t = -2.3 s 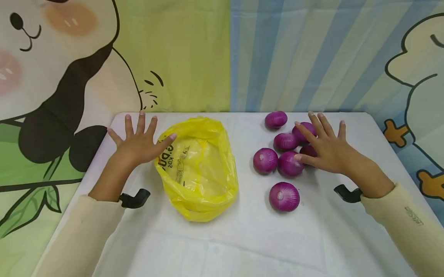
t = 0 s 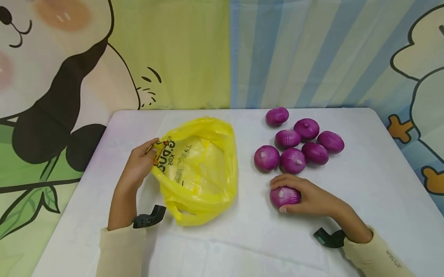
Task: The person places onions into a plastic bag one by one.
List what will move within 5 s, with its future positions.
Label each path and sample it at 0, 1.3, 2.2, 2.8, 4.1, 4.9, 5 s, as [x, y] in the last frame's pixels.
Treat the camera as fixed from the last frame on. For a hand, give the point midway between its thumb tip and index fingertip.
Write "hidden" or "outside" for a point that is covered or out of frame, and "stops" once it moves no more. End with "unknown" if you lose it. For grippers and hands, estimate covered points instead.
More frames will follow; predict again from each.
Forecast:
yellow plastic bag: [198, 171] [198, 173] [203, 176] [204, 178] [206, 181] stops
purple onion: [285, 197] [273, 173] [237, 148] [211, 146] [188, 163] [186, 172] [186, 172]
left hand: [153, 141] [156, 140] [163, 141] [164, 141] [168, 142] stops
right hand: [274, 200] [266, 175] [226, 147] [198, 146] [175, 164] [173, 169] [174, 169]

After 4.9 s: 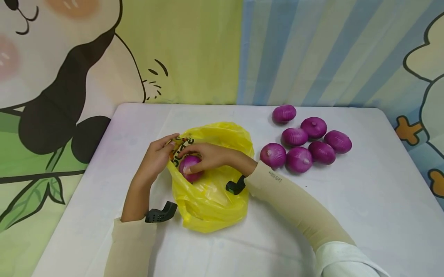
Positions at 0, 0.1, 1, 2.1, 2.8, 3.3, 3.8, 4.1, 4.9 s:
purple onion: [273, 155] [273, 155] [273, 155] [273, 155] [273, 155] [269, 155] [261, 158] [263, 157] [264, 143]
right hand: [179, 165] [180, 164] [201, 154] [251, 133] [260, 139] [256, 141] [250, 154] [252, 153] [253, 136]

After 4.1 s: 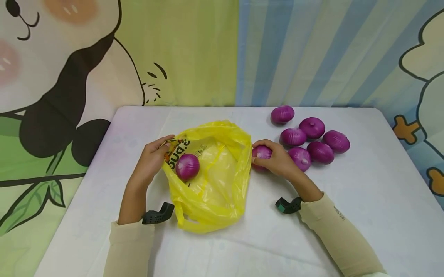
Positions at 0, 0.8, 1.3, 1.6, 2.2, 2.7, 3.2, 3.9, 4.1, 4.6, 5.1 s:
purple onion: [262, 157] [262, 143] [249, 137] [238, 133] [220, 134] [199, 138] [202, 147] [212, 152] [212, 153] [210, 160] [210, 160]
right hand: [251, 153] [251, 136] [237, 131] [226, 127] [207, 129] [186, 133] [190, 142] [202, 145] [202, 148] [207, 147] [211, 148]

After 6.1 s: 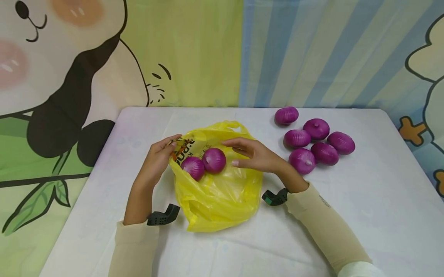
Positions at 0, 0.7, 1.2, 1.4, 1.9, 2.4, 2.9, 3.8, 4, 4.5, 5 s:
purple onion: [302, 161] [302, 161] [302, 161] [302, 161] [302, 161] [302, 161] [301, 162] [297, 164] [297, 164] [295, 160] [284, 154]
right hand: [226, 153] [244, 154] [263, 157] [273, 158] [292, 160] [306, 154] [295, 156] [289, 159] [289, 160] [287, 155] [275, 150]

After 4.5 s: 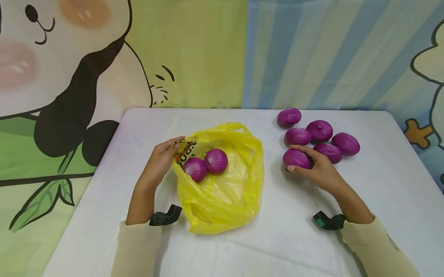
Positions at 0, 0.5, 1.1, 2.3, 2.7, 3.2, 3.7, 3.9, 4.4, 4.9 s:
purple onion: [297, 161] [286, 155] [268, 145] [231, 142] [217, 145] [207, 152] [204, 155] [203, 155] [204, 151] [204, 151]
right hand: [289, 156] [277, 151] [259, 142] [221, 140] [207, 143] [197, 149] [195, 151] [197, 149] [205, 146] [211, 145]

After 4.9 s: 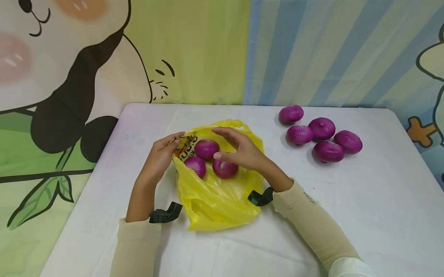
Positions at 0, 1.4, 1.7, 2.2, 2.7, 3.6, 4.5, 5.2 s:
purple onion: [328, 152] [328, 152] [328, 152] [328, 152] [328, 152] [324, 151] [311, 155] [311, 154]
right hand: [213, 143] [245, 145] [257, 144] [283, 148] [317, 146] [332, 148] [314, 149] [310, 150]

